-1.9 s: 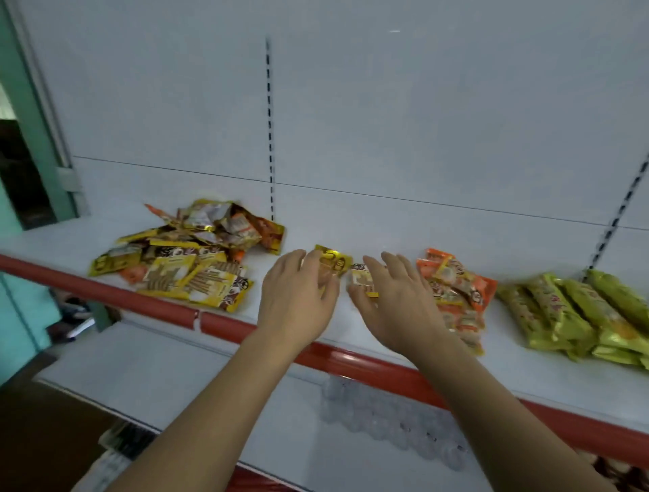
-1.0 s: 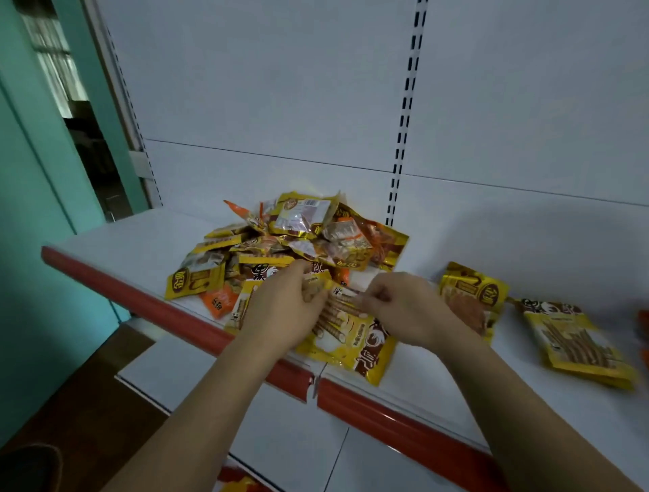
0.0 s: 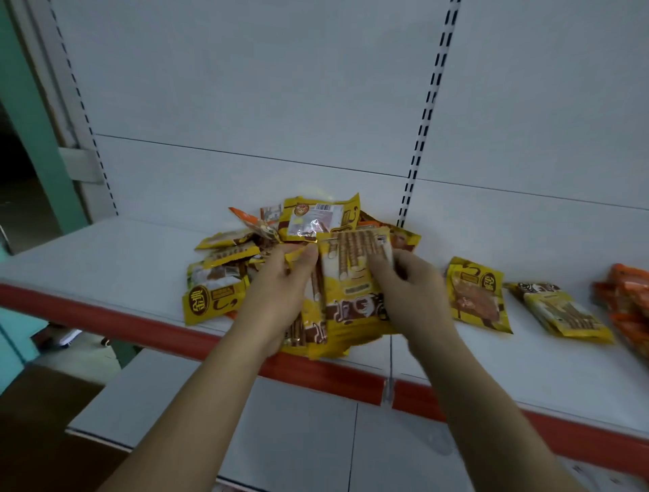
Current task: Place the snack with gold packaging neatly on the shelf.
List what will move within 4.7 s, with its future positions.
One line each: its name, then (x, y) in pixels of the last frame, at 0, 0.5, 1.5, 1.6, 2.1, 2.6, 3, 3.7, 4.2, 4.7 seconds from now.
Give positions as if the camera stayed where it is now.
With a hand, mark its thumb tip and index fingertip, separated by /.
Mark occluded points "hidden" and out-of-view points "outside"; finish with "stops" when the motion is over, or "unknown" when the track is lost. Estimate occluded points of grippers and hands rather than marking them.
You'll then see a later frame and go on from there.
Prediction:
bunch of yellow stick-snack packets: (340, 289) (266, 291) (299, 288) (300, 292) (466, 313) (585, 276) (563, 285) (568, 287) stops
bunch of gold meat-snack pouches: (319, 218) (319, 218) (319, 218) (319, 218) (319, 218) (319, 218) (319, 218) (319, 218) (319, 218) (335, 230)
left hand: (321, 234)/(313, 242) (268, 267)/(237, 244) (297, 250)/(269, 238) (300, 253)/(267, 237) (480, 260)/(417, 237) (581, 266)/(544, 270) (565, 264)/(538, 269) (380, 251)/(371, 229) (320, 268)/(316, 247) (341, 214)/(339, 216)
right hand: (374, 253)/(367, 269) (306, 308)/(335, 309) (339, 299)/(364, 308) (361, 294)/(376, 304) (488, 298)/(484, 316) (612, 268)/(616, 253) (588, 264)/(579, 260) (393, 264)/(397, 237) (367, 270)/(355, 254) (367, 229)/(361, 244)

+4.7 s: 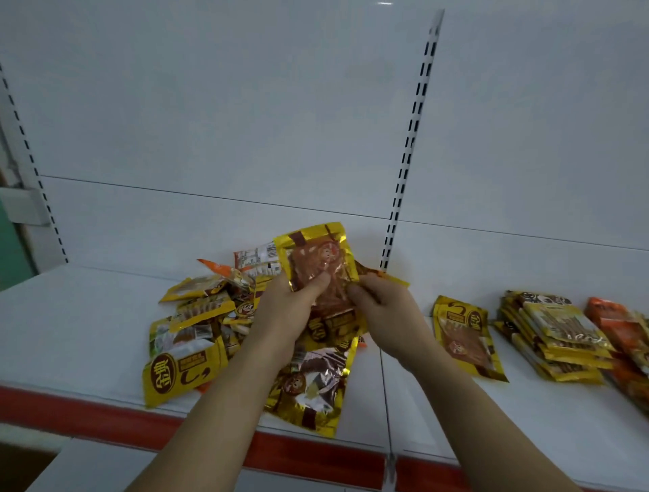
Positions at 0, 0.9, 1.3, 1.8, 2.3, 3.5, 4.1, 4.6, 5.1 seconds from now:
bunch of gold meat-snack pouches: (319, 279) (252, 300) (302, 286) (290, 294) (321, 301) (341, 297) (477, 333) (506, 332) (508, 339)
small orange snack packet: hidden hidden hidden hidden hidden (423, 287) (593, 326) (617, 317) hidden
left hand: (327, 266)/(324, 268) (252, 292)/(249, 279) (287, 251)/(288, 251) (293, 277)/(279, 272) (312, 274)/(300, 279) (342, 281)/(331, 276) (472, 314)/(454, 313) (492, 312)/(455, 319) (469, 305)/(427, 293)
right hand: (356, 281)/(350, 297) (316, 299)/(306, 282) (322, 273)/(318, 286) (369, 314)/(360, 304) (381, 265)/(381, 287) (444, 286)/(436, 282) (628, 350)/(619, 327) outside/(628, 310) (592, 305)/(575, 279)

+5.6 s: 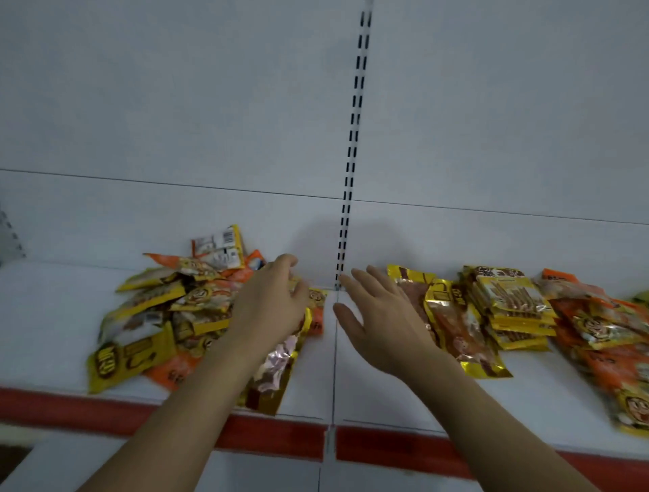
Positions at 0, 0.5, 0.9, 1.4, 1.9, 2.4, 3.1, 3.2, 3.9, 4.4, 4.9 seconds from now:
gold meat-snack pouch: (276, 365) (266, 342) (255, 292) (362, 271) (410, 296) (420, 336) stops
bunch of orange snack packets: (213, 294) (213, 294) (213, 294) (213, 294) (213, 294) (213, 294) (185, 276) (183, 280) (154, 260) (222, 262) (216, 267)
left hand: (305, 273)/(296, 253) (248, 328)/(254, 329) (257, 282)/(263, 272) (310, 285)/(315, 291) (304, 296)/(305, 285) (182, 288)/(185, 274) (180, 263)/(193, 270) (165, 273)/(168, 268) (140, 239)/(157, 251) (217, 256)/(210, 247) (216, 242)/(226, 244)
right hand: (337, 300)/(341, 271) (257, 336)/(288, 313) (302, 275)/(310, 243) (376, 282)/(379, 301) (419, 309)/(416, 290) (230, 320)/(223, 289) (191, 289)/(179, 274) (197, 276)/(190, 252) (154, 274)/(161, 258) (301, 312)/(303, 296) (221, 296)/(211, 253)

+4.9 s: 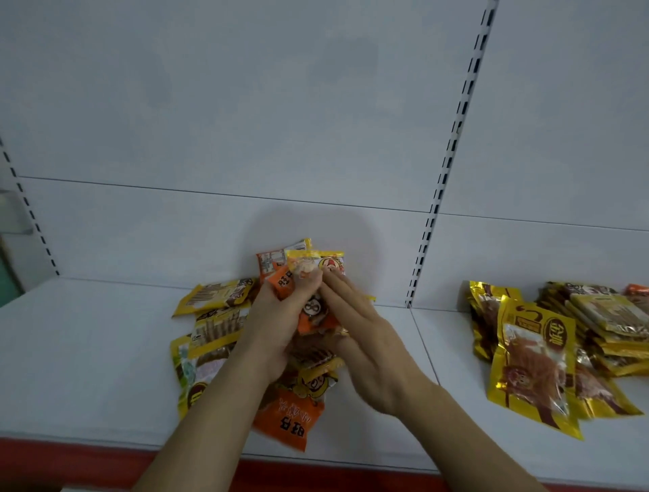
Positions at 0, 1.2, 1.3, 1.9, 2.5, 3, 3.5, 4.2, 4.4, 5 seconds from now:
bunch of orange snack packets: (309, 292) (291, 297) (290, 301) (295, 289) (349, 289) outside outside outside outside outside
left hand: (319, 266)/(316, 265) (304, 262)/(284, 263) (287, 267)/(266, 264) (285, 262)/(261, 258) (358, 258)/(324, 247) outside/(622, 308) outside outside outside outside
right hand: (338, 330)/(317, 280) (307, 286)/(297, 280) (334, 272)/(331, 275) (323, 262)/(319, 274) (359, 284)/(355, 274) outside outside outside outside outside

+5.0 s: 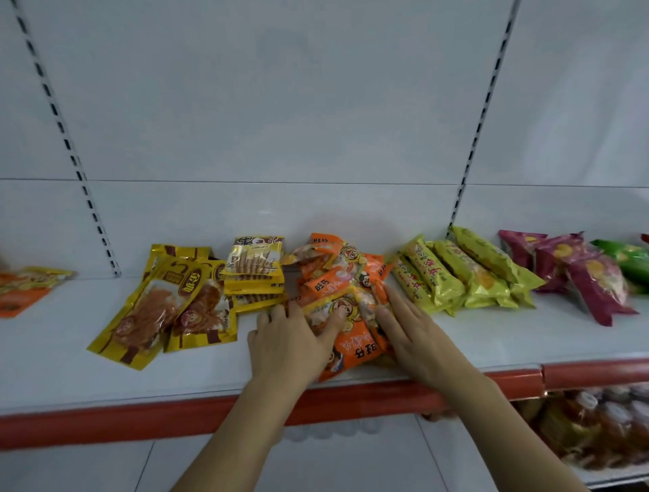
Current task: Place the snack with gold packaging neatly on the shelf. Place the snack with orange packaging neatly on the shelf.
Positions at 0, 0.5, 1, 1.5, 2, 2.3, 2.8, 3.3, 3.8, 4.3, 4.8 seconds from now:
bunch of orange snack packets: (347, 320) (358, 328) stops
bunch of orange snack packets: hidden hidden hidden (2, 290) (2, 290) (2, 290) outside outside outside outside outside
left hand: (340, 307)/(292, 298) (331, 298)/(289, 280) (320, 292)/(291, 284) (209, 298)/(175, 266) outside outside outside outside outside outside outside
right hand: (374, 318)/(376, 308) (380, 315)/(390, 286) (377, 320)/(386, 279) (234, 314)/(262, 264) outside outside outside/(27, 286) outside outside outside outside

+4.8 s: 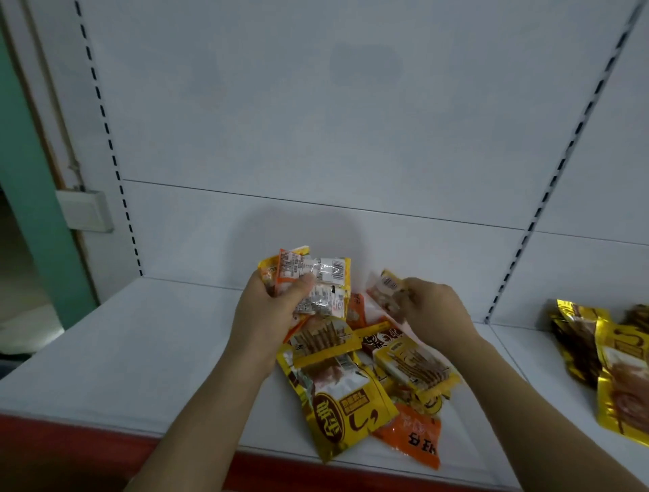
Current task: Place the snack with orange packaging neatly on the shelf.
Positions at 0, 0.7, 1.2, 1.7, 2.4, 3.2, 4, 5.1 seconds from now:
bunch of orange snack packets: (311, 286) (382, 299) (643, 383) outside outside outside outside hidden
yellow stick-snack packet: (411, 363) (411, 363) (411, 363) (411, 363) (411, 363) (411, 363) (411, 363) (418, 334)
left hand: (312, 274)/(303, 268) (362, 279)/(376, 276) (634, 346)/(608, 342) outside outside outside outside (411, 333)/(378, 309)
right hand: (403, 292)/(400, 297) (432, 329)/(410, 310) outside outside outside outside outside (441, 310)/(437, 321)

